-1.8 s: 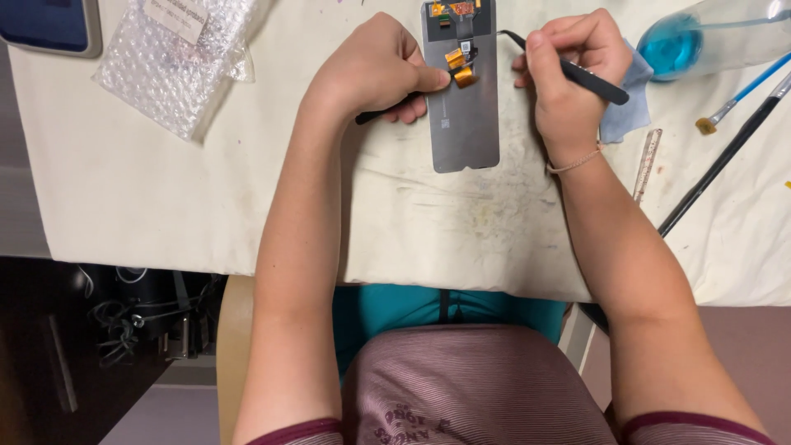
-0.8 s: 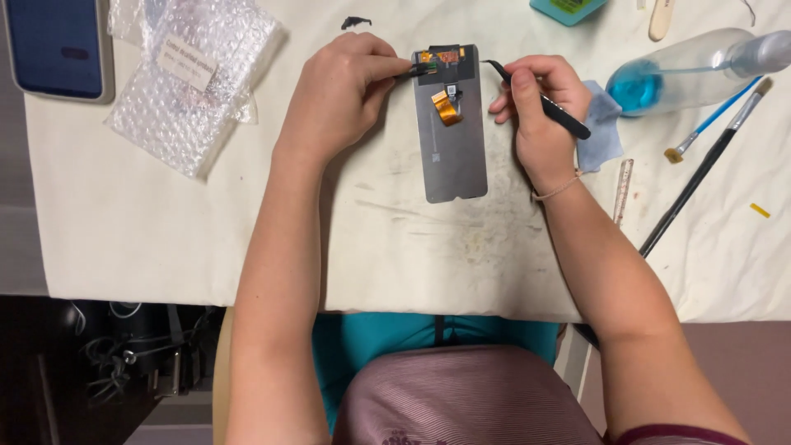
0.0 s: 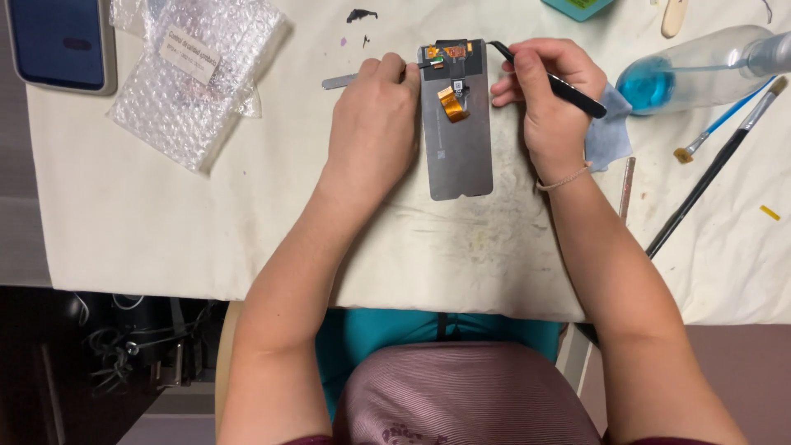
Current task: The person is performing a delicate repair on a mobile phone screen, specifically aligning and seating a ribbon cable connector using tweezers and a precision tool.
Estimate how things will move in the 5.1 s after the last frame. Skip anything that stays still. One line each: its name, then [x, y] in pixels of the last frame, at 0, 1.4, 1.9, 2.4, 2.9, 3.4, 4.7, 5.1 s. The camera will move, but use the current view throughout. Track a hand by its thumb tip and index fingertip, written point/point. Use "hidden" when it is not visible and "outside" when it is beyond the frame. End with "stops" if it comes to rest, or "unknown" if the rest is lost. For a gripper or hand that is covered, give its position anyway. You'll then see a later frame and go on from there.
black curved tweezers: [551, 83] [499, 87] [500, 89] [502, 89] [496, 90] stops
left hand: [390, 106]/[406, 84] [446, 142]/[420, 59] stops
right hand: [520, 48]/[512, 51] [466, 78]/[478, 74] stops

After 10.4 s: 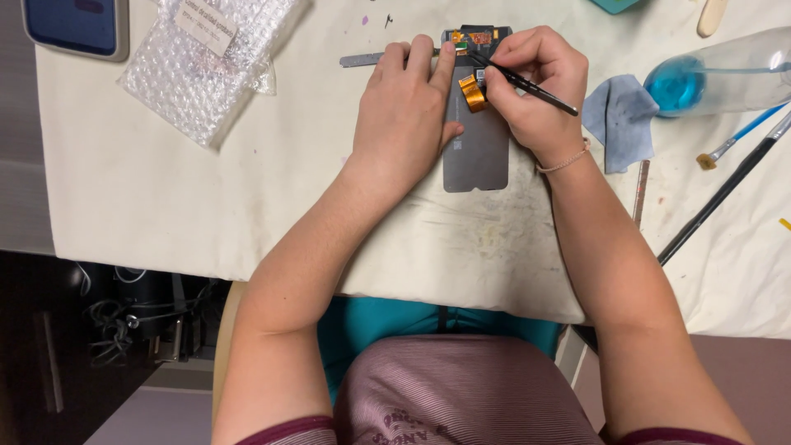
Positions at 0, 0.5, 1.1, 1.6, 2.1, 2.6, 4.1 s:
black curved tweezers: [522, 83] [525, 81] [523, 80] [524, 81] [539, 78] [553, 62] [513, 67]
straight gray metal tweezers: [393, 57] [394, 56] [393, 55] [393, 57] [392, 56] [354, 53] [354, 53]
left hand: [462, 130]/[447, 44] [461, 130]/[447, 43] [461, 130]/[447, 43] [460, 130]/[447, 44] [463, 131]/[446, 41] [461, 132]/[433, 22] [459, 130]/[456, 53]
right hand: [492, 67]/[506, 65] [492, 66]/[505, 64] [489, 67]/[503, 65] [491, 69]/[504, 66] [507, 58]/[525, 60] [514, 36]/[540, 31] [482, 52]/[495, 49]

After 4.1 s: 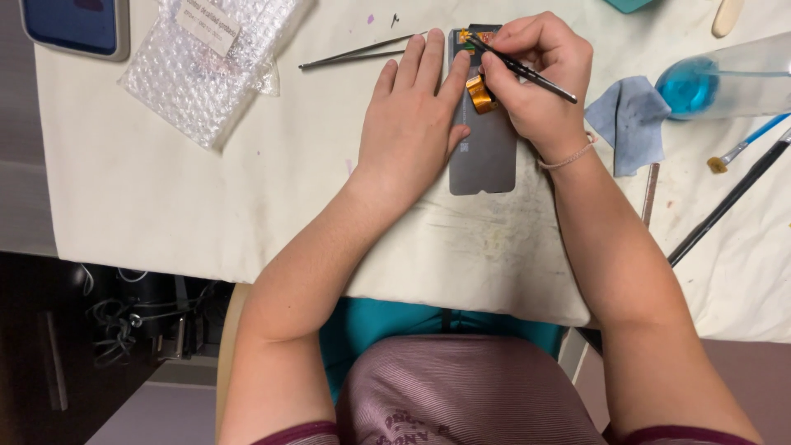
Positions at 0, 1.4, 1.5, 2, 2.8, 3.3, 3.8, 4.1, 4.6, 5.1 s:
black curved tweezers: [522, 70] [562, 72] [561, 73] [560, 73] [556, 76] [557, 74] [556, 75] stops
left hand: [465, 133]/[463, 55] [464, 131]/[461, 55] [465, 131]/[463, 53] [470, 152]/[495, 71] [491, 179]/[495, 74] [489, 187]/[495, 74] stops
right hand: [490, 54]/[503, 52] [522, 54]/[544, 58] [523, 54]/[542, 57] [521, 57]/[542, 58] [520, 56]/[539, 59] [521, 52]/[540, 56] [518, 53]/[538, 56] [519, 56]/[537, 58] stops

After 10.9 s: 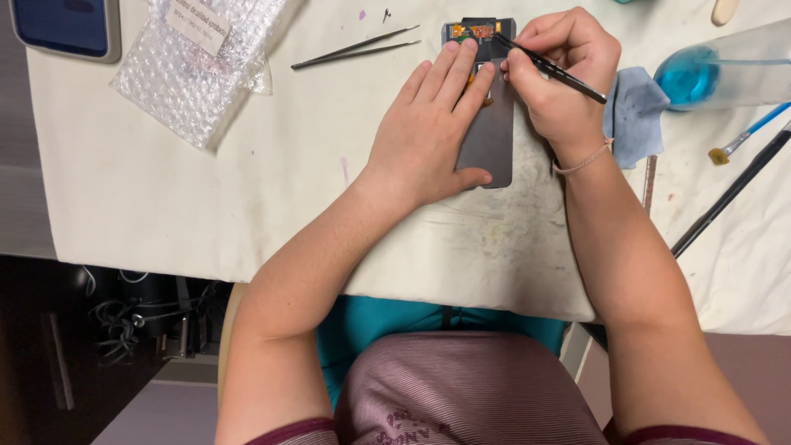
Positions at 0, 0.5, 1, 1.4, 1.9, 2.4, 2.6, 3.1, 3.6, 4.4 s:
black curved tweezers: [551, 69] [555, 68] [553, 65] [554, 67] [553, 68] [529, 60] [524, 61] [539, 62] stops
right hand: [515, 50]/[530, 53] [517, 49]/[533, 50] [515, 44]/[536, 45] [516, 46]/[536, 47] [515, 47]/[535, 51] [485, 41]/[498, 39] [482, 45]/[492, 42] [498, 41]/[507, 49] [496, 49]/[503, 56] [495, 49]/[505, 57]

